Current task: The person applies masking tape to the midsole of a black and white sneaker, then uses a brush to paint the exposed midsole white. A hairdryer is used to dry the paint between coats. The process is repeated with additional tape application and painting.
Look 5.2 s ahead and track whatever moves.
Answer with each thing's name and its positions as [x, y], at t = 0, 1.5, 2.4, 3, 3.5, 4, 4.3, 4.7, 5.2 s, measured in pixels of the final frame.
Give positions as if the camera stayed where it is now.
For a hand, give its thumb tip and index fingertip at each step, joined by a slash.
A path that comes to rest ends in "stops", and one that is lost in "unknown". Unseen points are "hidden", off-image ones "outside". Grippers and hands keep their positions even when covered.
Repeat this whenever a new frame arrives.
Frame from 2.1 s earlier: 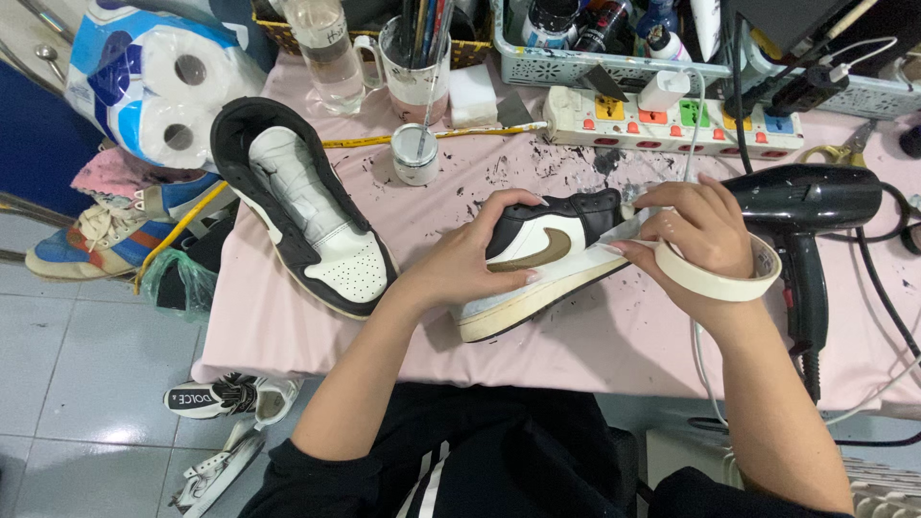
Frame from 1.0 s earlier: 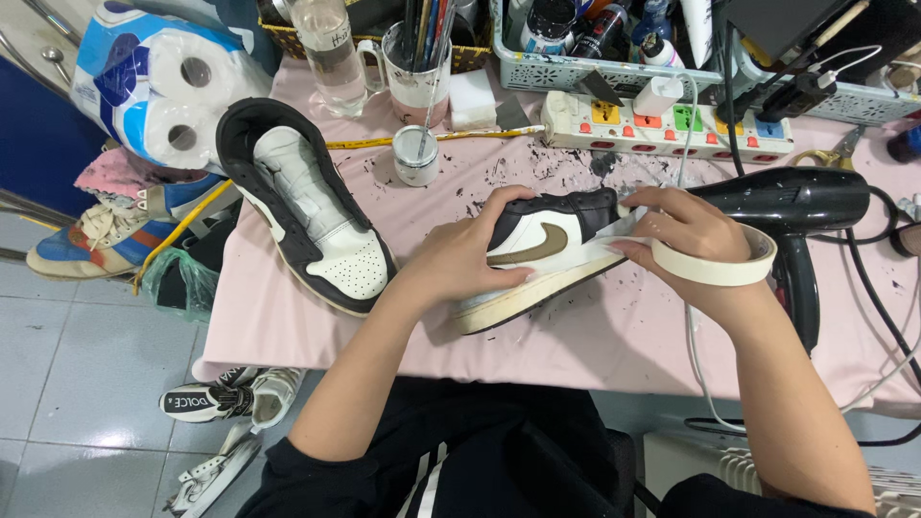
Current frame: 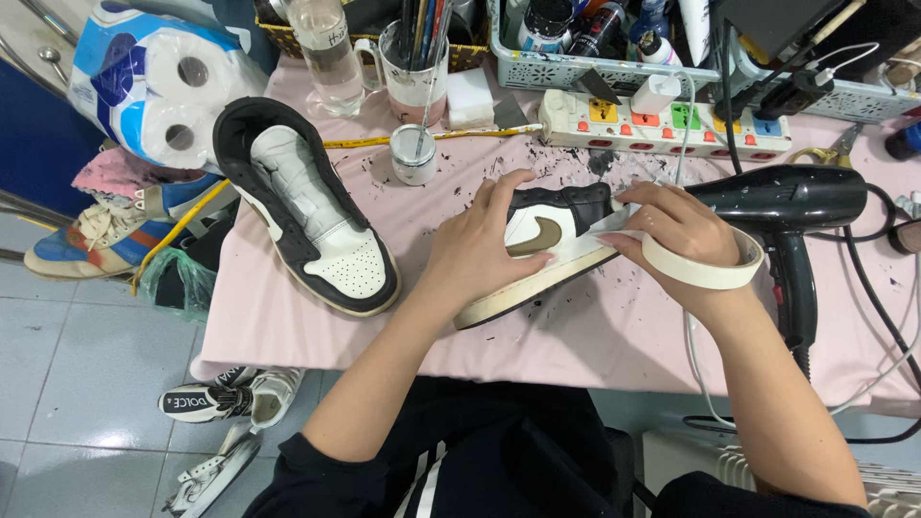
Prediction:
roll of masking tape: [704, 260] [693, 239] [681, 159] [661, 157] [621, 138] [675, 157] [689, 172] [672, 187] [690, 186]
left hand: [544, 264]/[525, 175] [549, 256]/[509, 170] [547, 259]/[515, 175] [597, 236]/[595, 180] [589, 197]/[590, 182] [621, 194]/[633, 175] [600, 228]/[597, 214] [594, 229]/[598, 214] [593, 226]/[595, 211]
right hand: [606, 241]/[633, 231] [601, 234]/[640, 187] [631, 210]/[626, 183] [612, 210]/[629, 200] [616, 220]/[650, 199] [619, 217]/[630, 199] [639, 224]/[662, 208] [632, 245]/[632, 215] [631, 234]/[633, 226]

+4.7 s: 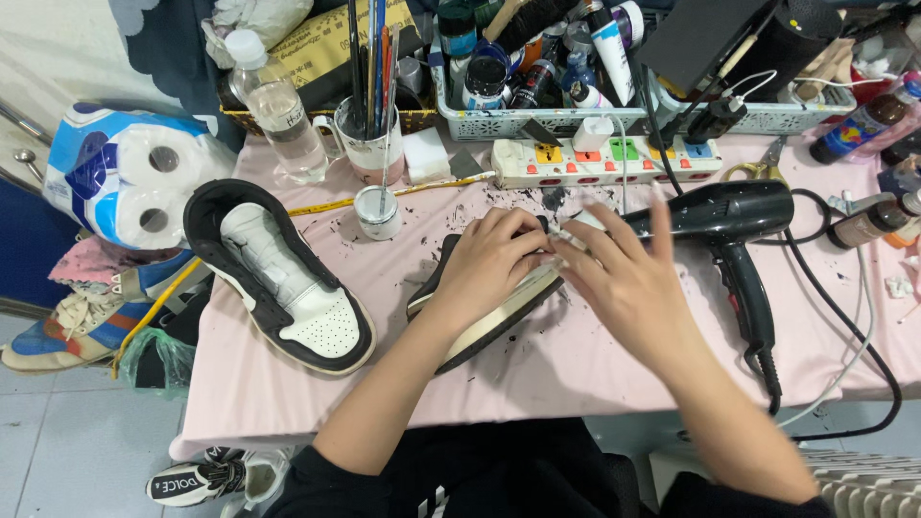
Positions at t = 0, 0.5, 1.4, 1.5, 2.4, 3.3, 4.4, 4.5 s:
roll of masking tape: [587, 224] [601, 222] [629, 216] [604, 178] [463, 217] [487, 237] stops
left hand: [540, 263]/[542, 250] [538, 261]/[538, 247] [539, 261]/[545, 237] [536, 265]/[549, 235] [536, 251]/[532, 235] [561, 276]/[556, 256] [561, 282]/[555, 275] [560, 281]/[555, 275]
right hand: [571, 276]/[565, 249] [570, 266]/[571, 258] [653, 184]/[656, 180] [614, 162]/[618, 153] [506, 194]/[501, 180] [603, 215]/[585, 223] [600, 225]/[587, 233] [599, 225]/[587, 233]

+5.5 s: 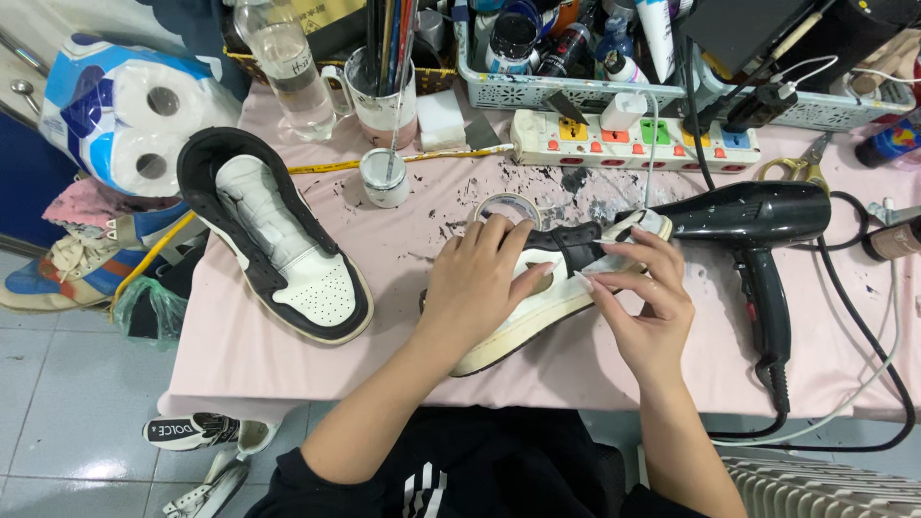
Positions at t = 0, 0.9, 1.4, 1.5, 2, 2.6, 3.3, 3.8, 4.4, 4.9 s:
left hand: [549, 272]/[525, 225] [542, 309]/[527, 221] [535, 297]/[523, 223] [533, 285]/[523, 219] [526, 317]/[528, 220] [524, 316]/[526, 221] [529, 302]/[527, 223] [533, 282]/[517, 217] [535, 294]/[518, 218] [523, 310]/[526, 228]
right hand: [586, 286]/[595, 278] [585, 296]/[602, 282] [588, 291]/[599, 280] [590, 291]/[600, 281] [586, 295]/[603, 281] [586, 293]/[617, 278] [588, 302]/[612, 284] [581, 282]/[583, 276] [605, 282]/[614, 276] [594, 271]/[600, 265]

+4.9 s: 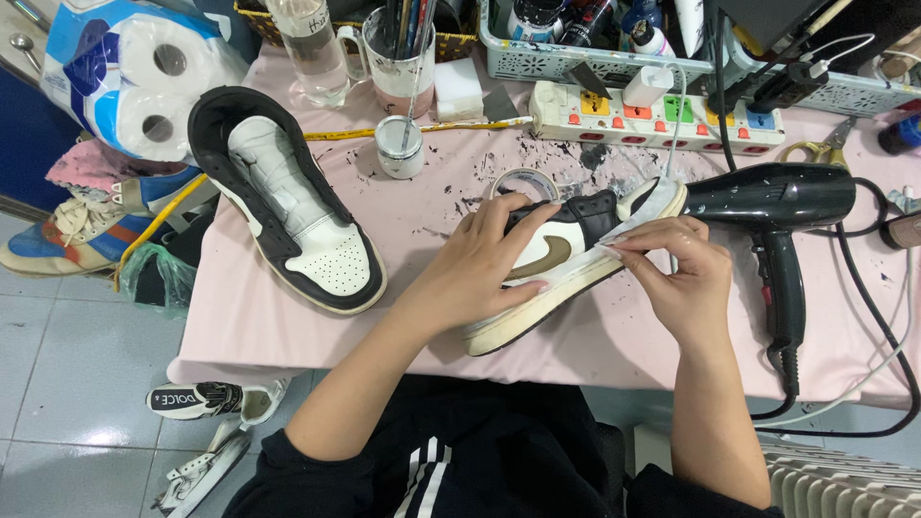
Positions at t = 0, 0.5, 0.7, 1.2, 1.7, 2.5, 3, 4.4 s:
left hand: [542, 289]/[550, 205] [532, 289]/[551, 201] [533, 286]/[550, 200] [537, 286]/[553, 202] [544, 273]/[546, 205] [567, 270]/[555, 210] [561, 271]/[555, 209] [590, 259]/[571, 206]
right hand: [616, 252]/[624, 246] [617, 255]/[625, 247] [619, 258]/[626, 246] [617, 258]/[626, 246] [608, 256]/[618, 244] [617, 258]/[625, 245] [608, 253]/[625, 240] [634, 233]/[642, 211]

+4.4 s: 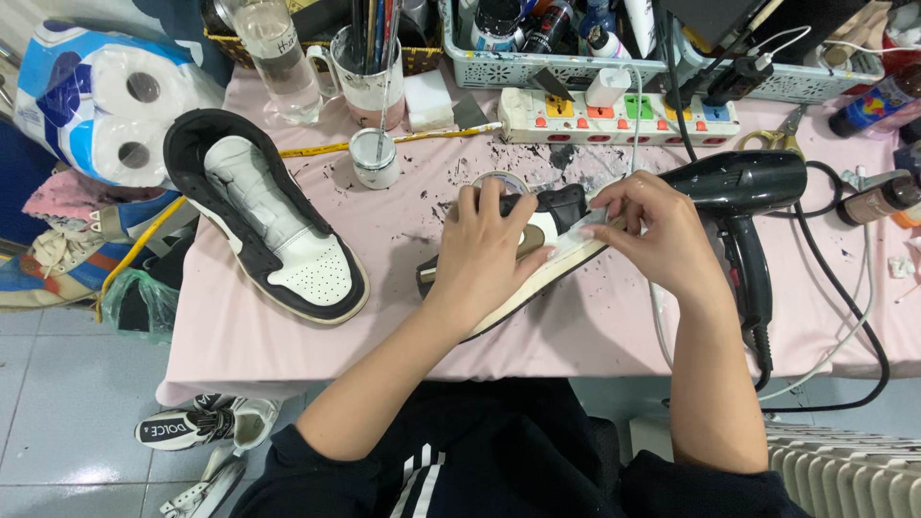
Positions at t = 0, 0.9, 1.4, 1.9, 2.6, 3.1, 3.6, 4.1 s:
left hand: [551, 256]/[530, 206] [581, 245]/[584, 206] [562, 242]/[573, 197] [558, 241]/[569, 202] [566, 249]/[578, 208] [566, 251]/[578, 217] [582, 243]/[575, 224] [573, 237]/[565, 219]
right hand: [592, 228]/[597, 206] [626, 203]/[612, 201] [588, 226]/[634, 177] [594, 231]/[634, 175] [595, 232]/[641, 178] stops

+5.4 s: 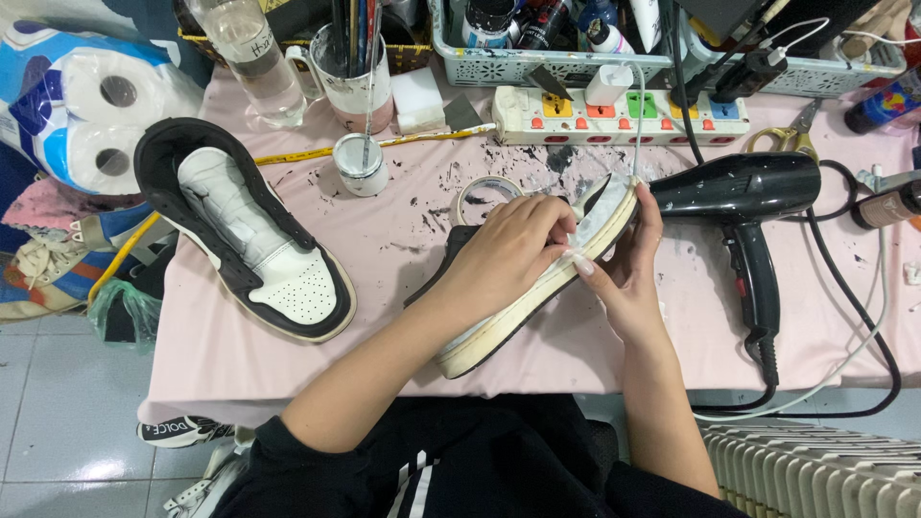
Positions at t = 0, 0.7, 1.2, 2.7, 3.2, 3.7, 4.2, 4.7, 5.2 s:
black and white sneaker with brown swoosh: [530, 272] [531, 271] [531, 273] [532, 271] [531, 270] [530, 272] [528, 270] [527, 269] [566, 264]
left hand: [566, 255]/[561, 229] [559, 253]/[558, 240] [565, 260]/[558, 243] [547, 274]/[555, 206] [568, 248]/[543, 204] [568, 259]/[578, 188] [527, 302]/[559, 262] [505, 343]/[526, 289] [468, 299]/[437, 271]
right hand: [579, 262]/[643, 186] [579, 261]/[644, 189] [578, 263]/[644, 187] [589, 261]/[642, 189] [589, 261]/[641, 191] [590, 263]/[643, 194] [586, 261]/[641, 194] [585, 257]/[642, 196] [608, 260]/[743, 210]

